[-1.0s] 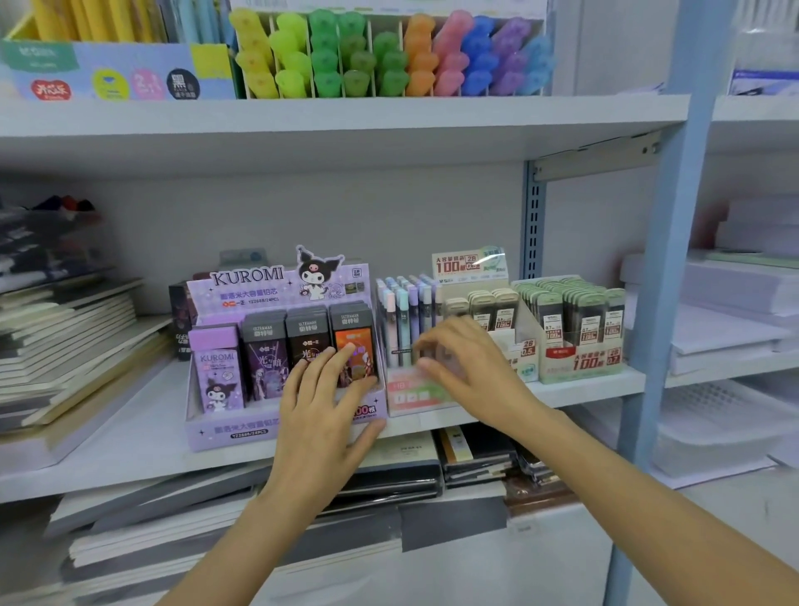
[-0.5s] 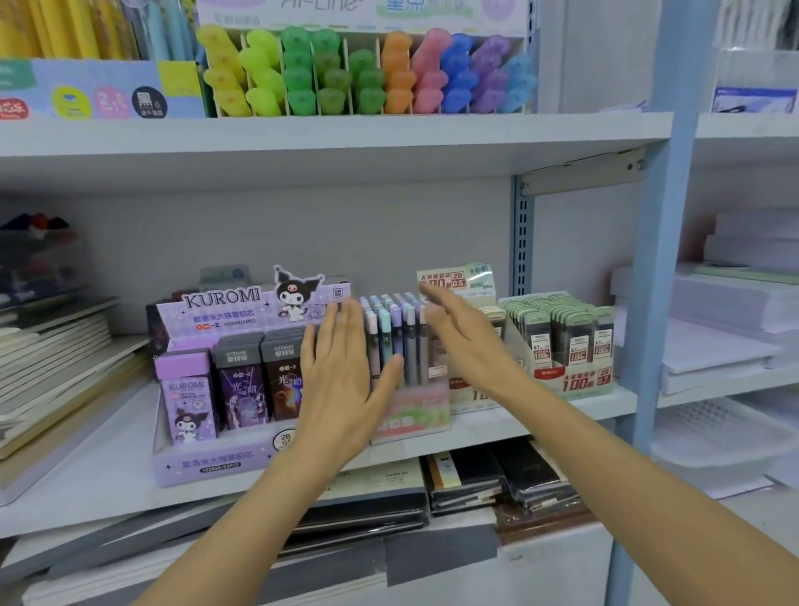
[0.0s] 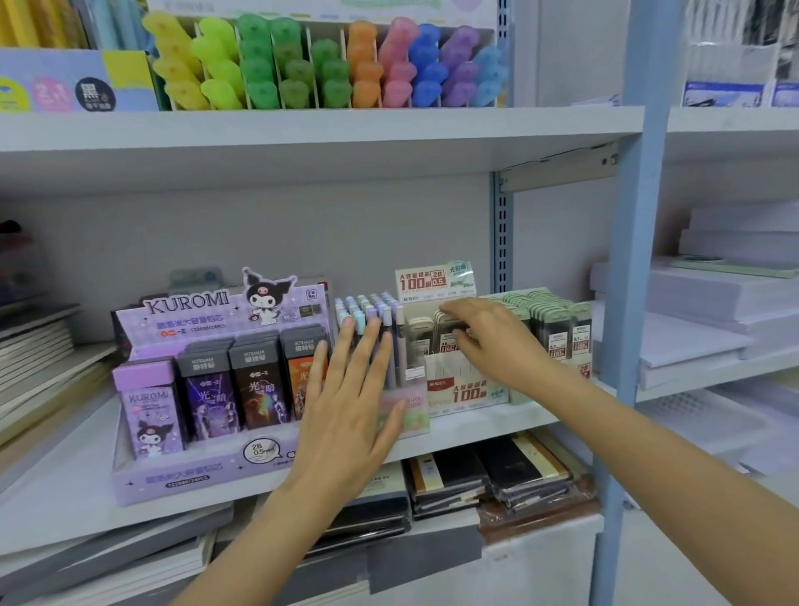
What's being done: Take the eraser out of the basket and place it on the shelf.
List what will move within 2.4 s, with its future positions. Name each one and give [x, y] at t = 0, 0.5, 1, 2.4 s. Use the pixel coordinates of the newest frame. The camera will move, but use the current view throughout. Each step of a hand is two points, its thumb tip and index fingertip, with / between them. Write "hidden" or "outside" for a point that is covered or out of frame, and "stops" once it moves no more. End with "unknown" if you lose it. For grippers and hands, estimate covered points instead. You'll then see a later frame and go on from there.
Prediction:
left hand: [402, 394]/[384, 332] [401, 394]/[384, 333] [471, 420]/[457, 356] [513, 397]/[494, 332]
right hand: [456, 329]/[440, 299] [450, 327]/[435, 291] [516, 333]/[516, 300] [545, 304]/[534, 286]

